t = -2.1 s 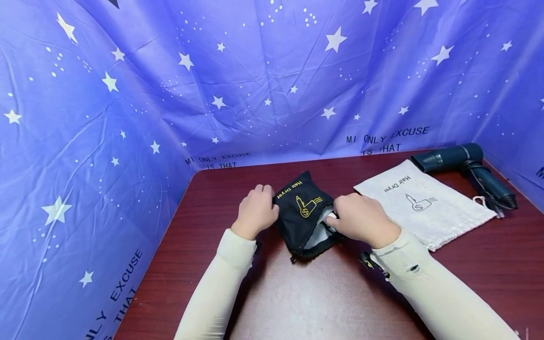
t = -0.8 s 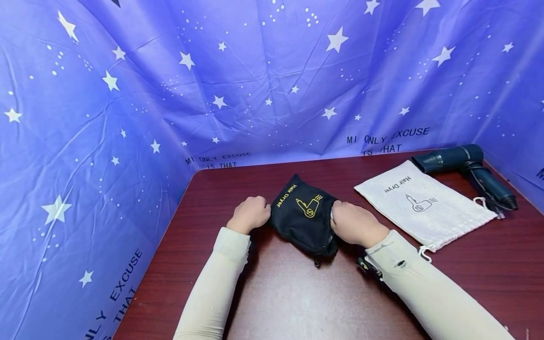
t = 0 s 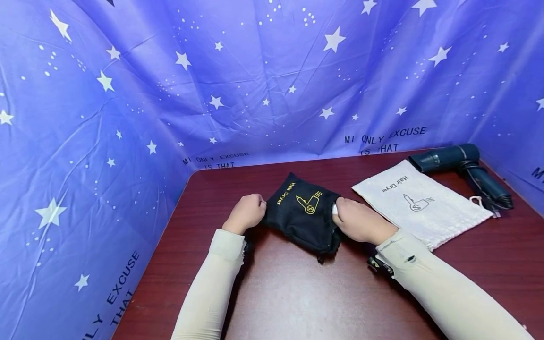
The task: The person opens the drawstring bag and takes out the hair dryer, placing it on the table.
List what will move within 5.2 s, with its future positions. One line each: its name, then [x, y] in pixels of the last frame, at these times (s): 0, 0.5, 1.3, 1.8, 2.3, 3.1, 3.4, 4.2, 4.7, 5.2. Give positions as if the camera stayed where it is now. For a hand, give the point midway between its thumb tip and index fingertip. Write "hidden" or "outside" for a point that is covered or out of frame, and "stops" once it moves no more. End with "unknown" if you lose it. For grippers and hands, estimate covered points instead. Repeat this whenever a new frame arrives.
black drawstring bag: [303, 212] [302, 211] [298, 209] [296, 208] [292, 209] [288, 210] [288, 209] [285, 210] stops
white hair dryer: [335, 211] [338, 211] [341, 211] [340, 209] [337, 210] [332, 210] [332, 210] [327, 212] [324, 214] [324, 215]
left hand: [270, 206] [266, 204] [259, 201] [257, 201] [252, 202] [247, 203] stops
right hand: [344, 212] [345, 213] [348, 213] [350, 216] [352, 219] [355, 221] [357, 222] [362, 224] [365, 225] [367, 227]

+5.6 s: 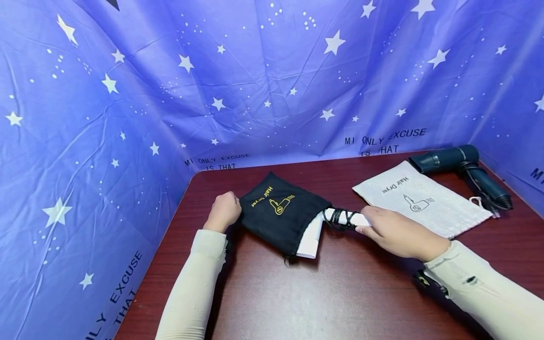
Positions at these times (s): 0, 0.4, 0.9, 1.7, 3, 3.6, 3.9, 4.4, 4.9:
white hair dryer: [325, 217] [326, 219] [327, 220] [324, 232] [331, 222] [336, 213] [338, 208] [341, 196] [343, 186]
left hand: [242, 203] [242, 203] [244, 201] [241, 202] [236, 209] [247, 218] stops
right hand: [368, 227] [371, 228] [371, 230] [370, 237] [378, 231] [383, 226] [386, 224] [385, 215] [382, 208]

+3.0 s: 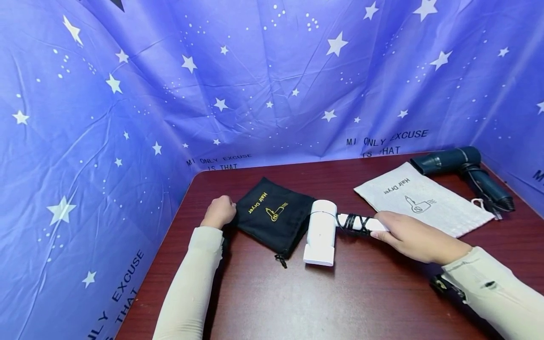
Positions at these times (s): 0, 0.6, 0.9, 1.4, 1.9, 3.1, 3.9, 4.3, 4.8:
white hair dryer: [332, 223] [338, 214] [340, 209] [343, 197] [345, 187] [344, 172] [342, 168] stops
left hand: [238, 209] [249, 218] stops
right hand: [380, 232] [385, 227] [388, 225] [387, 216] [383, 209] [368, 192] [362, 187] stops

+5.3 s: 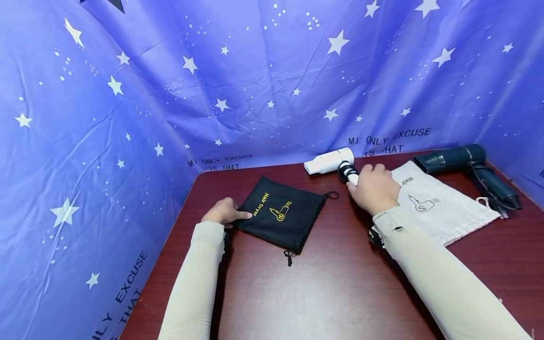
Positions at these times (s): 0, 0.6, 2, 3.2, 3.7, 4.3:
black drawstring bag: [278, 212] [278, 212] [301, 216] [324, 217] [324, 218] [328, 215]
left hand: [251, 216] [250, 208] [277, 211] [302, 206] [312, 220] [316, 217]
right hand: [364, 180] [312, 214] [334, 233] [353, 239] [340, 229] [341, 231]

